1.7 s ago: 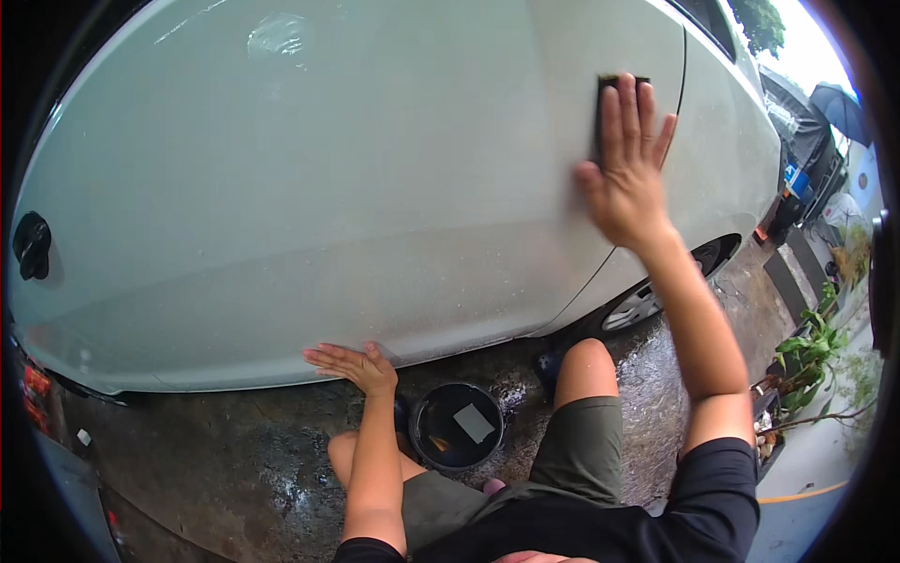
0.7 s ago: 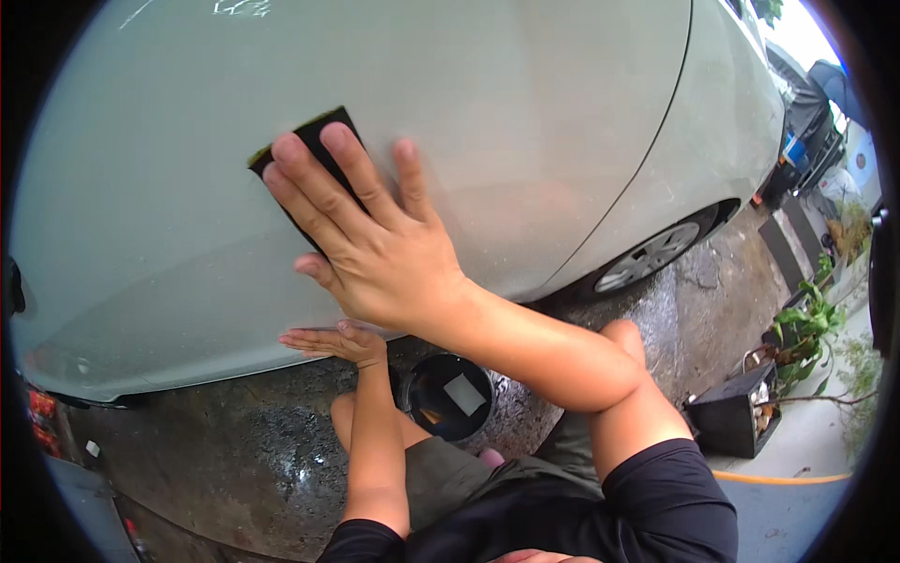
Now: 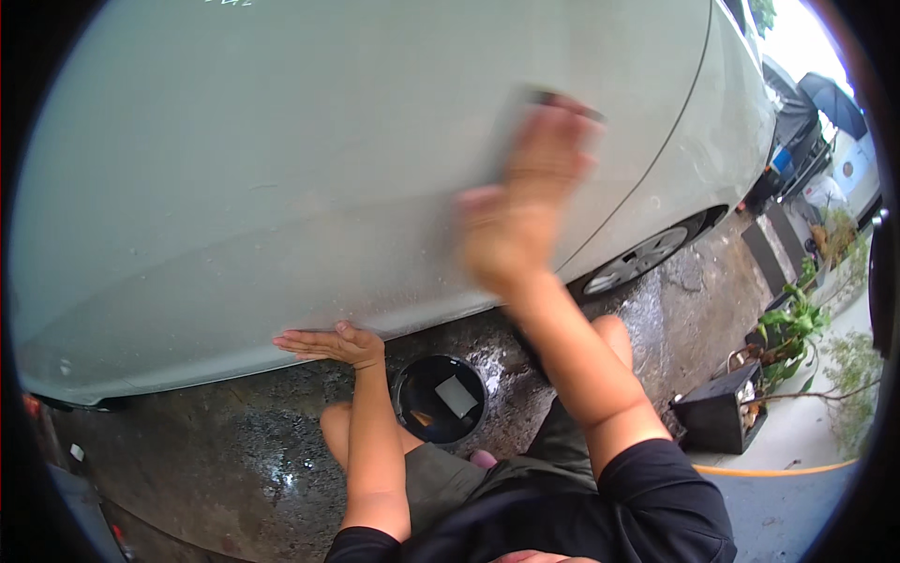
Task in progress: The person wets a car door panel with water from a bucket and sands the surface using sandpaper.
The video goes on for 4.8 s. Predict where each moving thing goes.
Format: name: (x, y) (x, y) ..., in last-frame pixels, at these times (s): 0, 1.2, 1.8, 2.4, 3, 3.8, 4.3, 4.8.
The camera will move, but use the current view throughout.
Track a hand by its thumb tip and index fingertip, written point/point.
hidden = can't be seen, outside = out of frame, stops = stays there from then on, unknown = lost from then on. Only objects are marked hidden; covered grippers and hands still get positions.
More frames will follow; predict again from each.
black sanding block with sandpaper: (551, 135) (627, 130) (608, 64) (662, 71) (524, 1) (617, 131) (470, 362) (434, 386)
right hand: (464, 195)/(530, 122) (572, 158)/(626, 90) (550, 125)/(594, 22) (599, 92)/(653, 23) (439, 60)/outside (525, 156)/(596, 102) (474, 371)/(456, 328) (434, 389)/(421, 374)

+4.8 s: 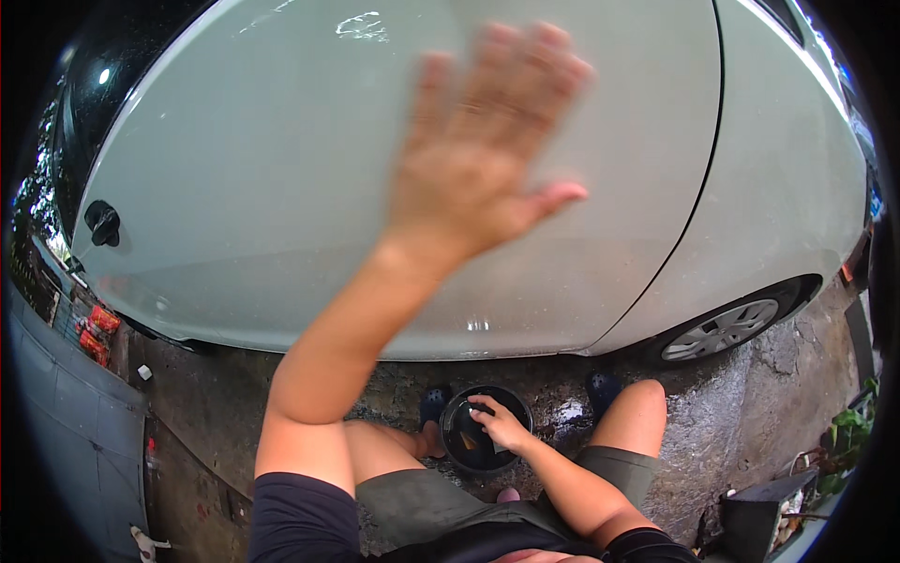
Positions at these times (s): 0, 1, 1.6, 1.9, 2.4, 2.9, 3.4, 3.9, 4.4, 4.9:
black sanding block with sandpaper: (482, 412) hidden (492, 433) (496, 429) (506, 422) (515, 416) (557, 207) (238, 216) (542, 173) (226, 231)
left hand: (573, 180)/(543, 53) (452, 416)/(459, 425) (469, 151)/(378, 40) (684, 188)/(706, 95) (406, 229)/(319, 158) (480, 412)/(460, 389) (503, 440)/(497, 427) (437, 368)/(431, 360) (380, 349)/(371, 357) (352, 347)/(360, 351)
right hand: (480, 414)/(475, 398) (491, 423)/(491, 406) (498, 437)/(494, 424) (498, 433)/(495, 418) (501, 443)/(496, 425) (506, 413)/(504, 408) (521, 254)/(542, 139) (272, 270)/(221, 238) (538, 235)/(485, 179) (269, 266)/(222, 243)

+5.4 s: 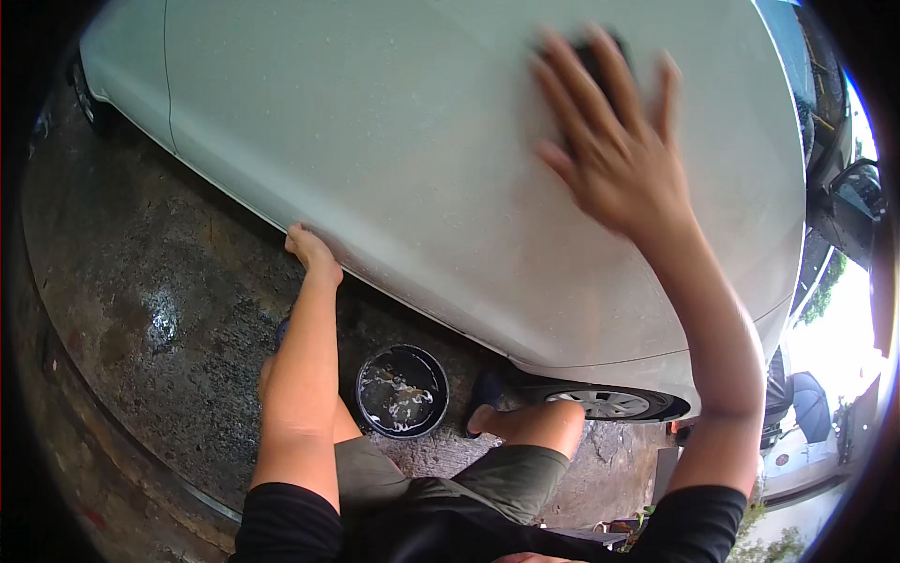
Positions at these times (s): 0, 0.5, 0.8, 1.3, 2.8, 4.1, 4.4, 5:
black sanding block with sandpaper: (591, 84) (695, 299) (608, 138) (699, 310) (695, 303) (484, 30) (699, 317) (623, 160)
left hand: (294, 220)/(302, 223) (289, 217)/(301, 225) (290, 218)/(300, 227) (291, 213)/(304, 218) (286, 208)/(294, 218) (277, 209)/(283, 219) (287, 205)/(292, 214) (275, 210)/(278, 219)
right hand: (542, 147)/(542, 65) (652, 314)/(663, 271) (567, 192)/(560, 118) (659, 317)/(674, 278) (653, 314)/(669, 275) (499, 99)/(484, 11) (658, 322)/(678, 286) (588, 213)/(589, 143)

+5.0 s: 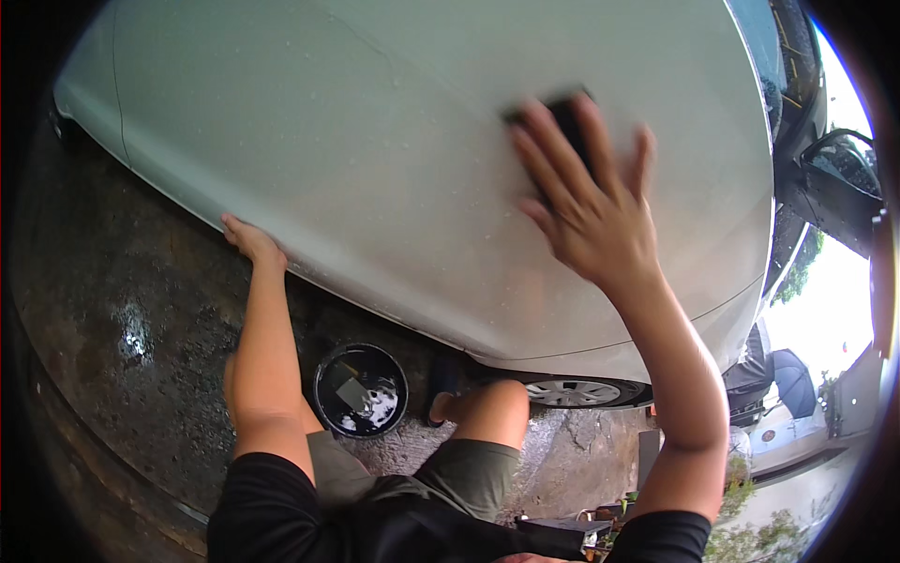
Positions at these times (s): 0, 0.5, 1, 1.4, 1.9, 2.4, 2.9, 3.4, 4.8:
black sanding block with sandpaper: (560, 144) (457, 17) (650, 300) outside (670, 292) (449, 9) (633, 323) (385, 383) (627, 131)
left hand: (225, 215)/(231, 224) (231, 213)/(238, 228) (234, 201)/(239, 215) (234, 205)/(238, 220) (329, 117)/(273, 59) outside (625, 222)/(651, 140) (617, 219)/(667, 163) (286, 186)/(231, 161)
right hand: (524, 202)/(520, 127) (440, 94)/(419, 23) (614, 313)/(623, 275) (343, 6)/outside (619, 295)/(656, 259) (407, 91)/outside (596, 345)/(635, 310) (373, 385)/(378, 366) (550, 159)/(618, 87)

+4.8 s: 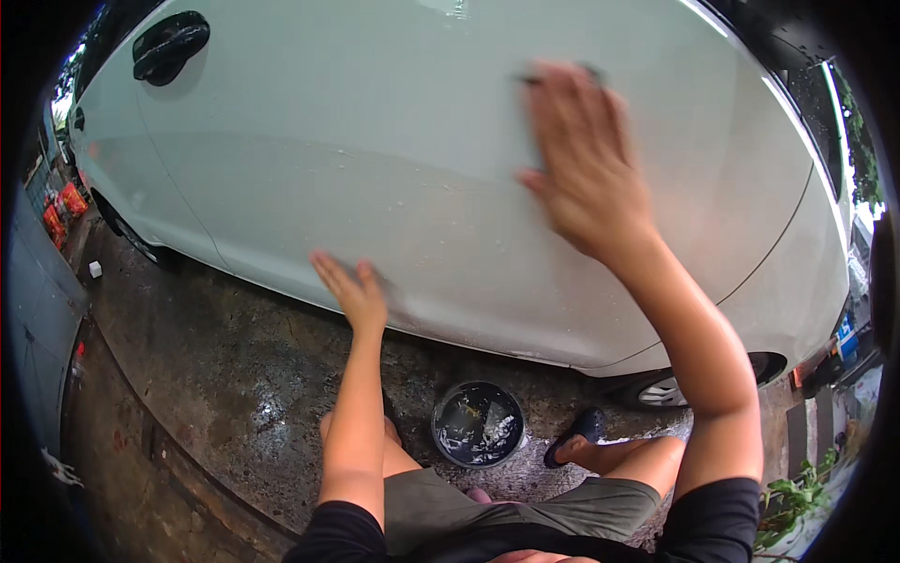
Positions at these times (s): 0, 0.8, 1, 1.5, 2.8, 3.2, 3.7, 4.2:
black sanding block with sandpaper: (567, 113) (561, 100) (315, 51) (586, 157) (495, 82) (599, 165) (606, 85) (479, 96)
left hand: (364, 264)/(316, 256) (328, 302)/(350, 307) (334, 305)/(359, 310) (346, 309)/(370, 313) (345, 301)/(360, 287) (342, 299)/(357, 284) (342, 299)/(362, 292) (344, 298)/(367, 293)
right hand: (524, 171)/(529, 84) (529, 174)/(519, 89) (324, 118)/(294, 57) (562, 217)/(534, 148) (499, 153)/(462, 90) (570, 194)/(538, 129) (580, 162)/(569, 83) (464, 166)/(449, 85)

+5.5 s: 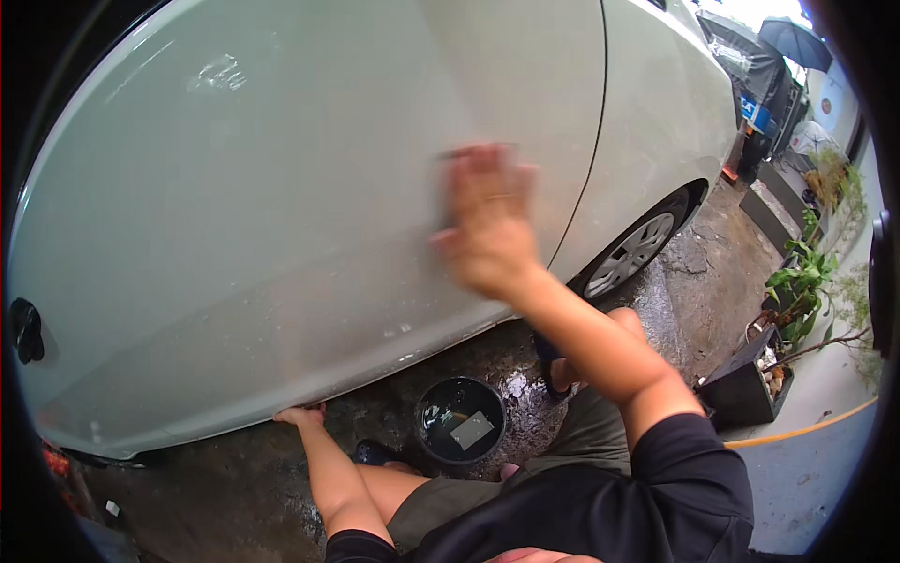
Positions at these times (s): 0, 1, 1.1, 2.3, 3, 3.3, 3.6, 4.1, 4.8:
black sanding block with sandpaper: (478, 186) (410, 127) (342, 134) (364, 23) (333, 24) (99, 155) (483, 6) (348, 3) outside
left hand: (267, 412)/(289, 387) (220, 331)/(165, 336) (218, 316)/(156, 318) (116, 250)/(58, 263) (117, 253)/(62, 263) (117, 261)/(61, 271) (117, 255)/(61, 264) (119, 268)/(61, 280) (108, 277)/(58, 280)
right hand: (436, 227)/(452, 159) (404, 212)/(391, 134) (351, 225)/(320, 149) (341, 106)/(300, 29) (343, 96)/(283, 21) (144, 196)/(89, 164) (456, 65)/outside (351, 75)/outside (391, 53)/outside

